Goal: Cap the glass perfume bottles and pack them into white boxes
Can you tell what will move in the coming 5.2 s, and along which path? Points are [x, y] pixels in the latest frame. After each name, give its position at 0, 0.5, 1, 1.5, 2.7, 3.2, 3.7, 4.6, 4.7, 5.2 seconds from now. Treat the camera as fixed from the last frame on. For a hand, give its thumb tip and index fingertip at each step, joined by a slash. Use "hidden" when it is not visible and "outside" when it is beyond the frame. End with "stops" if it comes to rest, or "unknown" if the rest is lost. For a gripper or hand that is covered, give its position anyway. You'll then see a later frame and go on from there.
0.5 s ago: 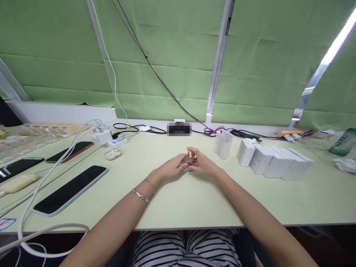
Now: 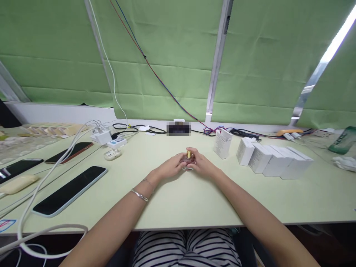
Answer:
glass perfume bottle with gold cap: [189, 159] [190, 161] [186, 158] [182, 153] [192, 149] [193, 150] hidden hidden hidden hidden
white perfume box: [223, 145] [223, 143] [197, 150] [187, 154] [186, 157] stops
left hand: [188, 163]/[189, 161] [188, 166]/[192, 158] [185, 161]/[186, 154] [180, 155]/[182, 148] [181, 153]/[182, 147] [181, 154]/[182, 148] [180, 154]/[183, 150] [182, 155]/[186, 150] [181, 155]/[186, 151] [180, 154]/[183, 150]
right hand: [189, 164]/[186, 149] [220, 146]/[231, 138] [209, 153]/[202, 146] [198, 159]/[191, 151] [187, 162]/[189, 151] [190, 157]/[193, 146] [191, 156]/[187, 149] [188, 159]/[185, 150] [189, 159]/[185, 149] [189, 158]/[195, 146]

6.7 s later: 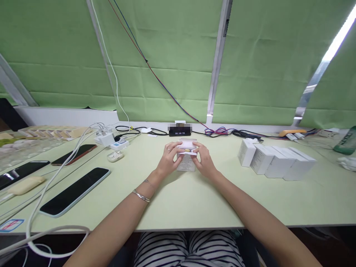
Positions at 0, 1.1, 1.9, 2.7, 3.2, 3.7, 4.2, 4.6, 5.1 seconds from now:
left hand: [181, 154]/[183, 152] [180, 151]/[182, 149] [180, 153]/[183, 149] [181, 155]/[183, 154] [181, 154]/[180, 151] [178, 151]/[179, 150] [178, 151]/[179, 151] [179, 153]/[182, 148] [178, 150]/[177, 144]
right hand: [193, 156]/[192, 153] [194, 154]/[192, 155] [191, 155]/[188, 153] [193, 156]/[199, 158] [193, 157]/[198, 158] [194, 154]/[200, 153] [193, 154]/[194, 153] [193, 154]/[192, 154] [195, 152]/[192, 153]

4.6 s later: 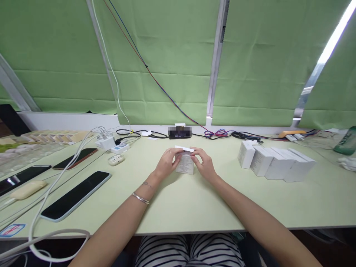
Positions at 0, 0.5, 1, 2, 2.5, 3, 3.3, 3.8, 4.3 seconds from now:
white perfume box: [185, 161] [185, 162] [185, 163] [186, 164] [186, 163] [186, 163] [187, 163] [181, 160] [153, 142]
left hand: [179, 156]/[182, 151] [178, 153]/[177, 147] [179, 154]/[180, 149] [177, 155]/[181, 155] [177, 156]/[182, 156] [177, 157]/[183, 157] [182, 158]/[185, 155] [185, 167]/[185, 151] [156, 150]/[151, 140]
right hand: [193, 157]/[192, 156] [195, 155]/[192, 155] [192, 157]/[193, 156] [195, 155]/[193, 156] [195, 156]/[192, 156] [195, 156]/[192, 158] [192, 160]/[191, 159] [187, 169]/[183, 161] [190, 170]/[188, 166]

